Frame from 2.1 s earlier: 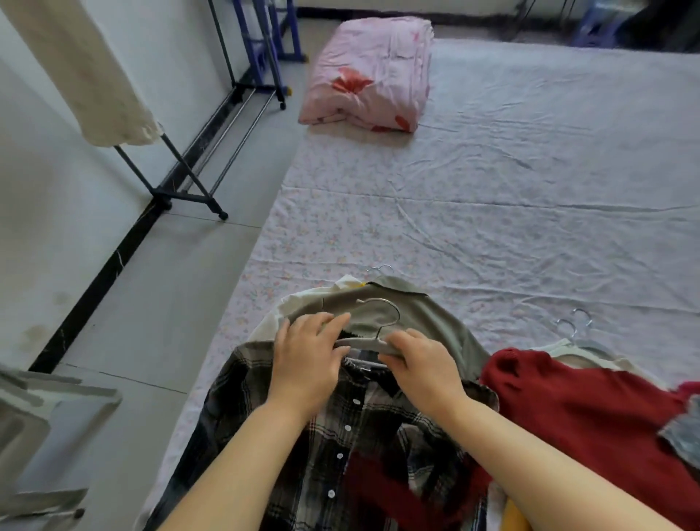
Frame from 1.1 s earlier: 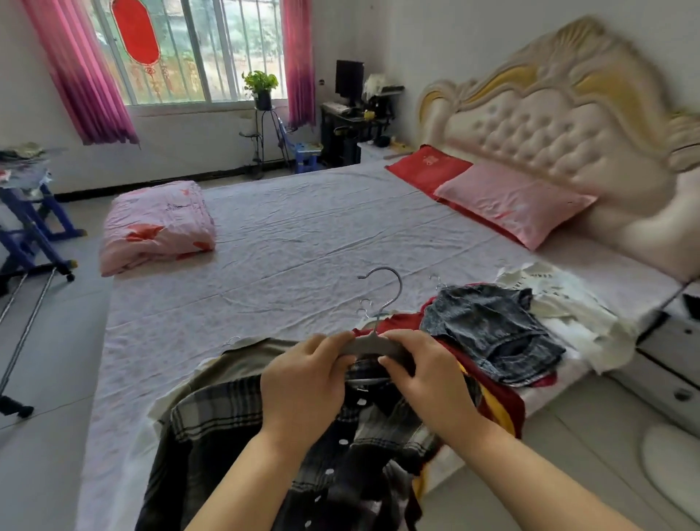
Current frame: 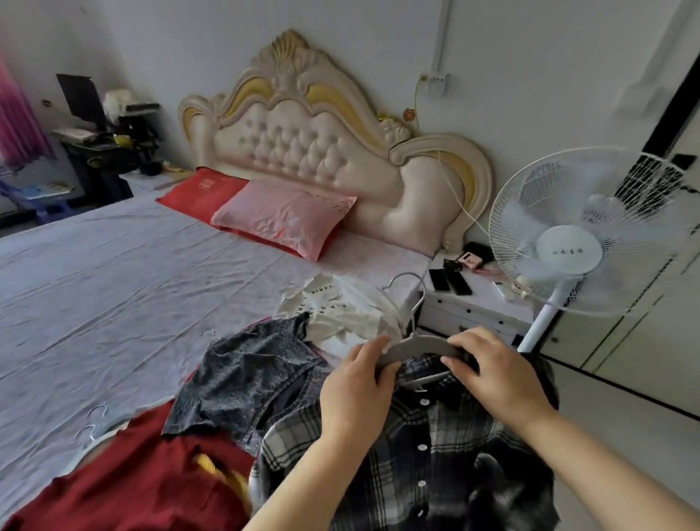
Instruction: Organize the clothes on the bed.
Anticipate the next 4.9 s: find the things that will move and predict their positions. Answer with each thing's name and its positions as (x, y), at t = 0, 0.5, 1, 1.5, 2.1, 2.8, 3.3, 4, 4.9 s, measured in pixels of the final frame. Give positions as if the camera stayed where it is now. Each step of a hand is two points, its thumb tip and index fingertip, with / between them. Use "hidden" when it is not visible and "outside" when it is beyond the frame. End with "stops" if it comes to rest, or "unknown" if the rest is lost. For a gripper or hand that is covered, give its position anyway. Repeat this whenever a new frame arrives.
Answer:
black and white plaid shirt on hanger: (416, 460) (426, 337) (396, 272) (357, 254) (343, 275) (344, 266) (344, 266) hidden hidden
left hand: (396, 356)/(390, 327) (403, 273)/(392, 258) (369, 240)/(362, 226) (325, 233)/(317, 222) (305, 256)/(294, 252) (277, 273)/(260, 272) (227, 441)/(196, 452) outside unknown
right hand: (442, 362)/(444, 349) (432, 274)/(432, 266) (393, 227)/(391, 221) (342, 219)/(340, 217) (314, 251)/(308, 252) (294, 263)/(283, 263) (240, 373)/(217, 377) outside outside

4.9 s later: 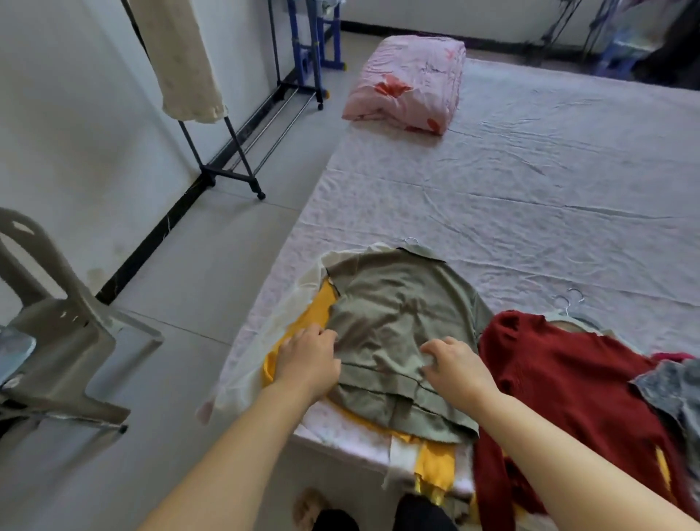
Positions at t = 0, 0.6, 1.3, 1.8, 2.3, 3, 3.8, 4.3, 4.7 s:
olive green collared top on hanger: (399, 334) (399, 334) (399, 334) (400, 333) (401, 351) (404, 352) (417, 303) (460, 451) outside
left hand: (339, 349)/(336, 330) (369, 276)/(366, 262) (388, 280)/(386, 271) (385, 270)/(381, 255) (389, 271)/(405, 266) (393, 285)/(398, 276) (411, 253)/(411, 248) (457, 376)/(482, 343) outside
right hand: (420, 360)/(418, 342) (433, 288)/(429, 281) (435, 277)/(447, 271) (437, 271)/(438, 264) (428, 306)/(424, 292) (400, 262)/(401, 269) (488, 207)/(492, 186) (574, 478)/(599, 421) outside

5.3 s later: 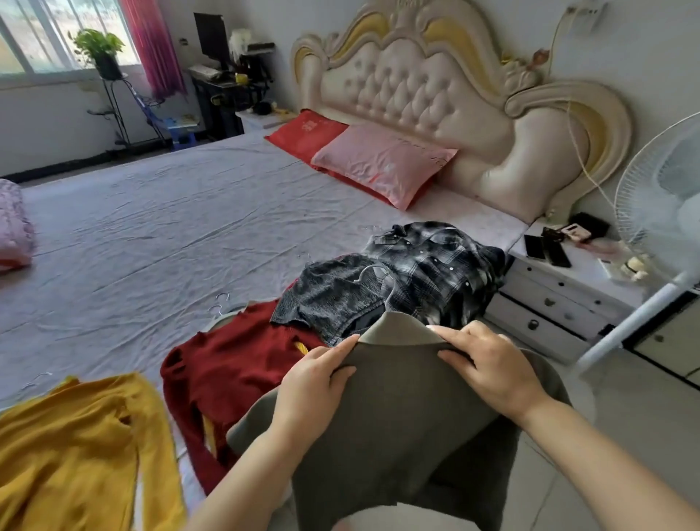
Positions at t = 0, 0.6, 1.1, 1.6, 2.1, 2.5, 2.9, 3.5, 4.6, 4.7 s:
olive green collared top on hanger: (399, 427) (387, 288) (356, 263) (337, 282) stops
left hand: (353, 366)/(357, 332) (353, 262)/(355, 241) (312, 233)/(301, 220) (312, 257)/(300, 254) (276, 268)/(256, 264) (204, 366)/(178, 365) (71, 525)/(34, 524) outside outside outside
right hand: (439, 351)/(426, 325) (405, 244)/(394, 231) (345, 211)/(336, 204) (340, 244)/(333, 242) (304, 250)/(291, 249) (247, 320)/(227, 316) (150, 421)/(124, 417) (39, 444)/(25, 435) (50, 408)/(60, 397) (49, 401)/(59, 390)

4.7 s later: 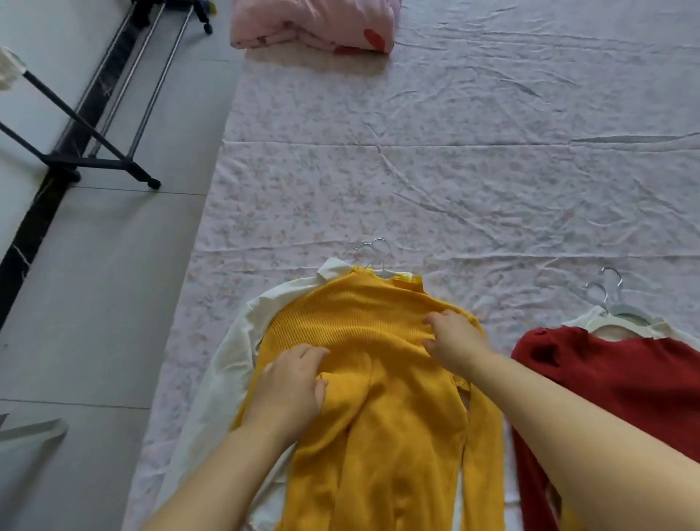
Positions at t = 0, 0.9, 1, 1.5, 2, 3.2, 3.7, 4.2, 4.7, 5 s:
yellow ribbed sweater on hanger: (377, 405) (380, 407) (380, 420) outside outside outside outside outside (685, 497) (685, 497)
left hand: (330, 369)/(332, 337) (331, 351)/(331, 324) (336, 348)/(332, 314) (389, 478)/(415, 402) unknown
right hand: (420, 335)/(422, 315) (397, 269)/(393, 260) (405, 286)/(396, 281) (590, 505)/outside unknown

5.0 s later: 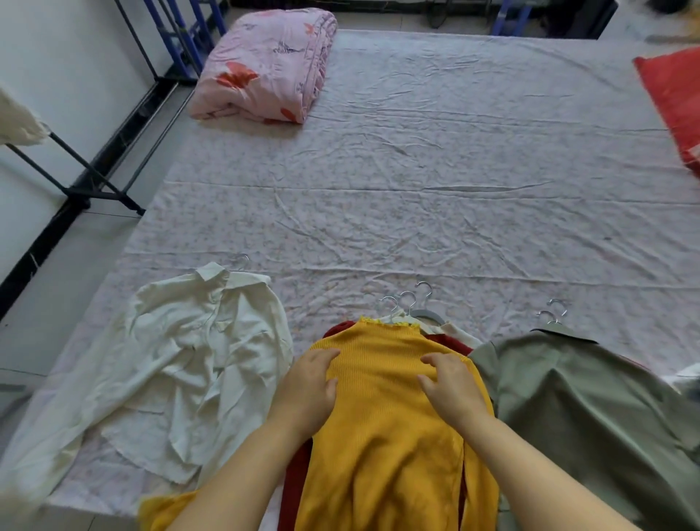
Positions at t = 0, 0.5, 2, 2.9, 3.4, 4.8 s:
left hand: (337, 369)/(338, 338) (268, 381)/(274, 343) outside outside outside outside
right hand: (415, 369)/(420, 350) (378, 370)/(385, 346) outside outside outside outside

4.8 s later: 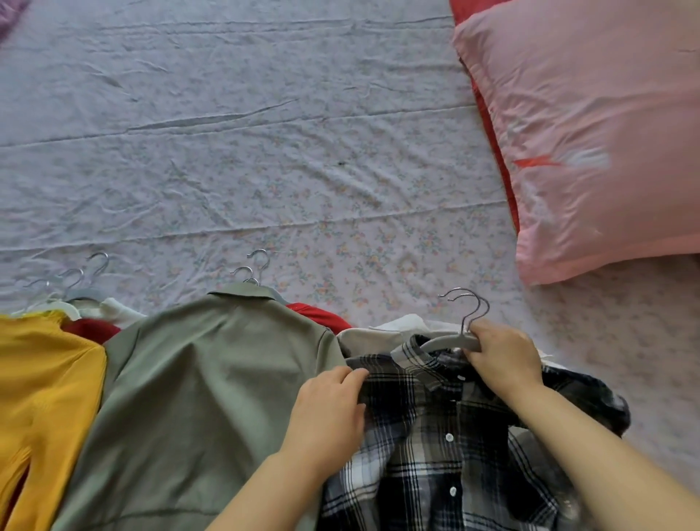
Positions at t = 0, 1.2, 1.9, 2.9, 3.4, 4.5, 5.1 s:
black and white plaid shirt on hanger: (454, 460) hidden hidden hidden outside outside outside

